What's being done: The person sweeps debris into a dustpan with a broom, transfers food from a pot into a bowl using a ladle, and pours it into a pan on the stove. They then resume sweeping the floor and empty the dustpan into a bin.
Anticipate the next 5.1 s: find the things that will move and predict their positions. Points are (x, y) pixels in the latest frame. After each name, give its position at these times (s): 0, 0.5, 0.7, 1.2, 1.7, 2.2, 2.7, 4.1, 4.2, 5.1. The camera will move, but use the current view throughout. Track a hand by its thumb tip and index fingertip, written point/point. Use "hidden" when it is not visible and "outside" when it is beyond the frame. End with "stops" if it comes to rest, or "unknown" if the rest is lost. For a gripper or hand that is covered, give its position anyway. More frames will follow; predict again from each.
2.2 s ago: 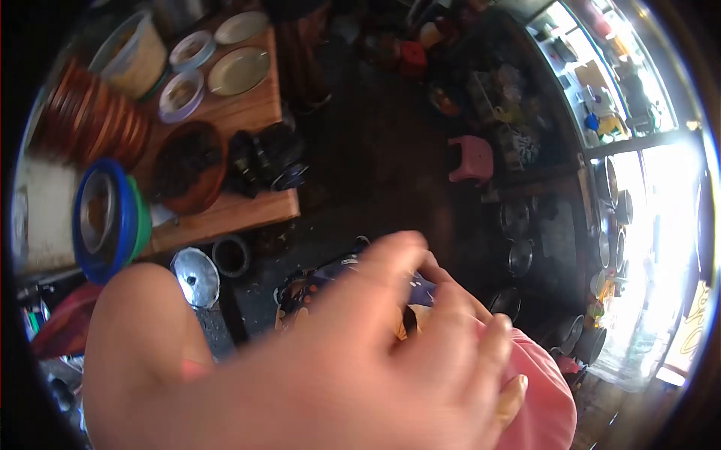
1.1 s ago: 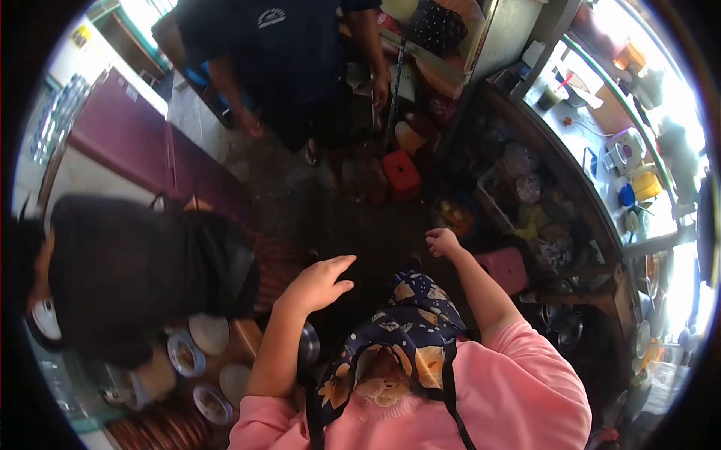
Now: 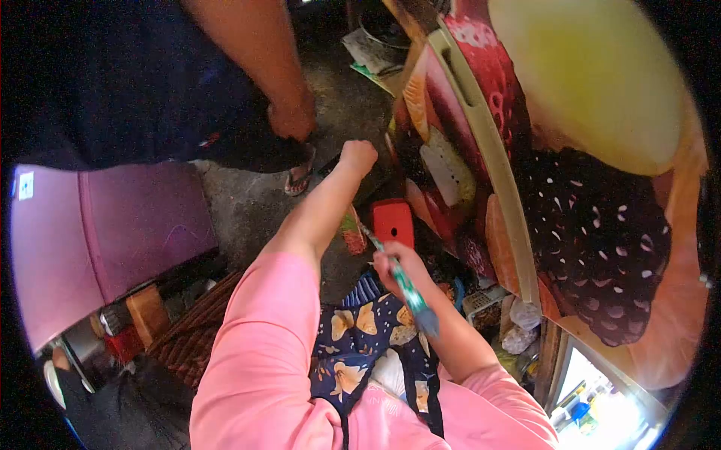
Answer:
broom with green floral handle and pink bristles: (381, 250) (381, 299) (363, 304) (283, 263) (233, 240) (176, 196) (180, 195) (194, 208) (202, 212) (201, 201)
dark dustpan with long white handle: (358, 193) (301, 249) (271, 261) (232, 291) (178, 297) (149, 248) (155, 253) (160, 274) stops
left hand: (365, 157)/(365, 154) (277, 209)/(280, 208) (245, 245)/(247, 243) (222, 318)/(227, 318) (193, 329)/(196, 331) (159, 268)/(161, 270) (162, 272)/(165, 271) (169, 287)/(170, 291) (170, 289)/(172, 293) (172, 295)/(171, 299)
right hand: (387, 248)/(386, 247) (338, 411)/(337, 394) (321, 413)/(314, 393) (280, 365)/(264, 348) (210, 317)/(214, 308) (141, 223)/(145, 220) (151, 207)/(156, 203) (151, 204)/(151, 205) (142, 206)/(147, 208) (150, 222)/(153, 215)

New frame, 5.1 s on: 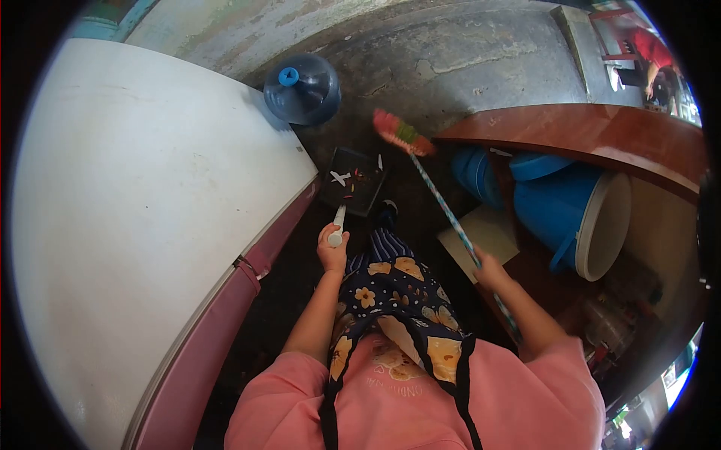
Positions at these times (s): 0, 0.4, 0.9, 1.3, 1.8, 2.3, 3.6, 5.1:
broom with green floral handle and pink bristles: (440, 202) (460, 187) (529, 50) (570, 47) (596, 86) (618, 86) (597, 71) (447, 410)
dark dustpan with long white handle: (353, 183) (388, 150) (454, 23) outside (555, 14) (573, 17) (585, 43) (540, 245)
left hand: (347, 233)/(338, 227) (366, 188)/(358, 181) (415, 38)/(408, 31) outside outside (557, 0)/outside (569, 17)/(571, 17) (563, 180)/(568, 186)
right hand: (478, 272)/(473, 246) (496, 272)/(487, 239) (546, 121)/(541, 96) (575, 85)/(571, 79) (590, 93)/(588, 96) (615, 92)/(613, 94) (596, 62)/(590, 72) (398, 398)/(400, 392)

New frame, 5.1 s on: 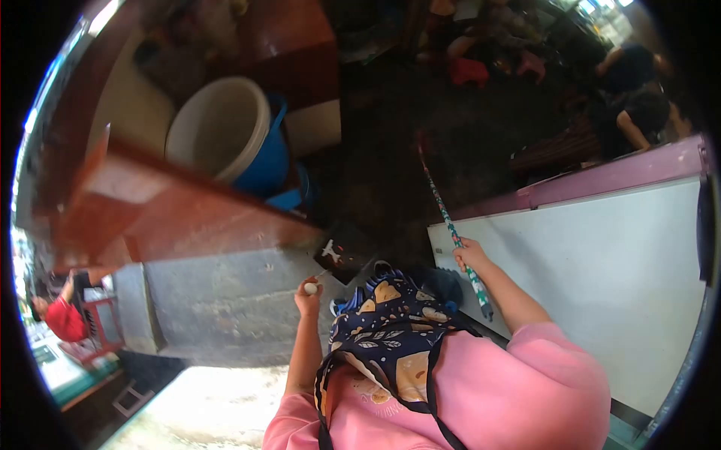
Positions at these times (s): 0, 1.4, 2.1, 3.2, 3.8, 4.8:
broom with green floral handle and pink bristles: (439, 202) (527, 82) (578, 91) (628, 116) (634, 164) (631, 162)
dark dustpan with long white handle: (342, 254) (488, 42) (561, 66) (618, 109) (627, 143) (626, 152)
left hand: (320, 286)/(315, 281) (462, 26)/(460, 24) (551, 53)/(550, 52) (614, 100)/(614, 98) (624, 132)/(624, 131) (623, 142)/(623, 141)
right hand: (456, 255)/(453, 245) (529, 91)/(529, 96) (575, 89)/(576, 93) (626, 114)/(626, 116) (631, 161)/(629, 160) (634, 158)/(633, 161)

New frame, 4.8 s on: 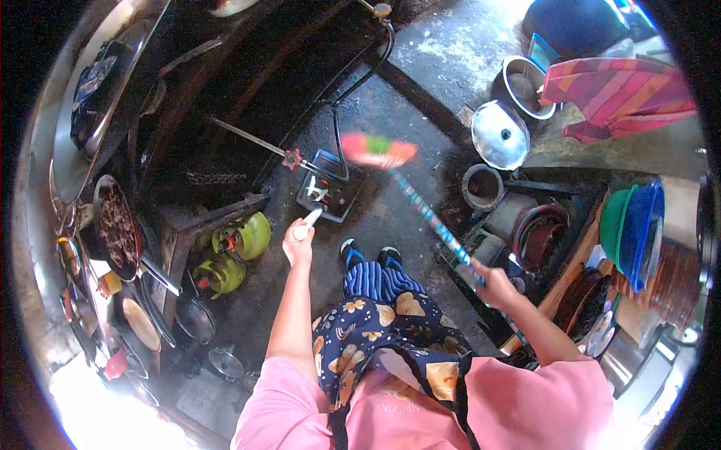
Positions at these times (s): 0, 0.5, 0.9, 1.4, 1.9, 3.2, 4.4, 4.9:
broom with green floral handle and pink bristles: (434, 222) (444, 220) (406, 242) (377, 248) (373, 270) (514, 147) outside outside
dark dustpan with long white handle: (329, 188) (331, 181) (330, 183) (321, 188) (302, 203) (412, 134) hidden hidden
left hand: (313, 228)/(304, 223) (304, 221)/(298, 213) (304, 211)/(299, 202) (294, 218)/(288, 210) (273, 238)/(270, 228) (376, 173)/(367, 167) unknown
right hand: (480, 282)/(471, 258) (465, 286)/(464, 262) (447, 312)/(443, 285) (416, 315)/(413, 290) (389, 320)/(387, 306) (540, 230)/(535, 199) outside outside

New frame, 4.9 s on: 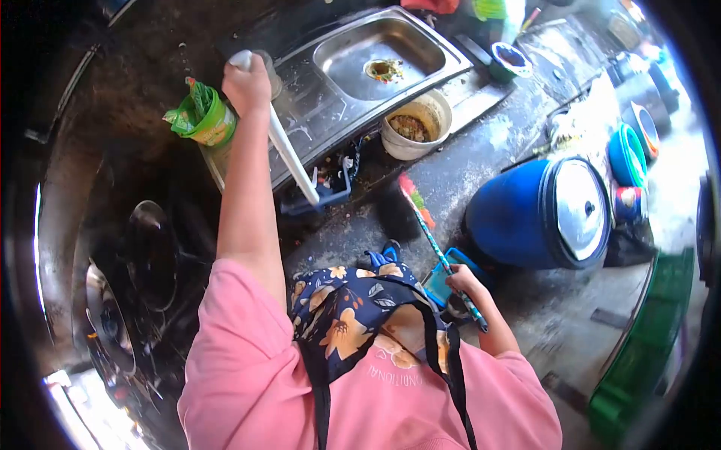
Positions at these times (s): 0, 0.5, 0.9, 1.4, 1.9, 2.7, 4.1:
broom with green floral handle and pink bristles: (437, 249) (453, 207) (509, 193) (603, 123) (602, 40) (597, 20) outside
dark dustpan with long white handle: (317, 193) (317, 198) (344, 190) (526, 110) (559, 50) (579, 22) outside
left hand: (259, 54)/(252, 64) (286, 50)/(269, 54) (321, 11)/(309, 22) (524, 21)/(520, 23) (563, 25)/(559, 23) (591, 13)/(591, 10) (588, 3)/(587, 3)
right hand: (448, 284)/(446, 277) (462, 272)/(457, 263) (475, 273)/(469, 263) (512, 218)/(510, 213) (547, 131)/(547, 130) (575, 80)/(574, 81) (558, 48)/(555, 51)

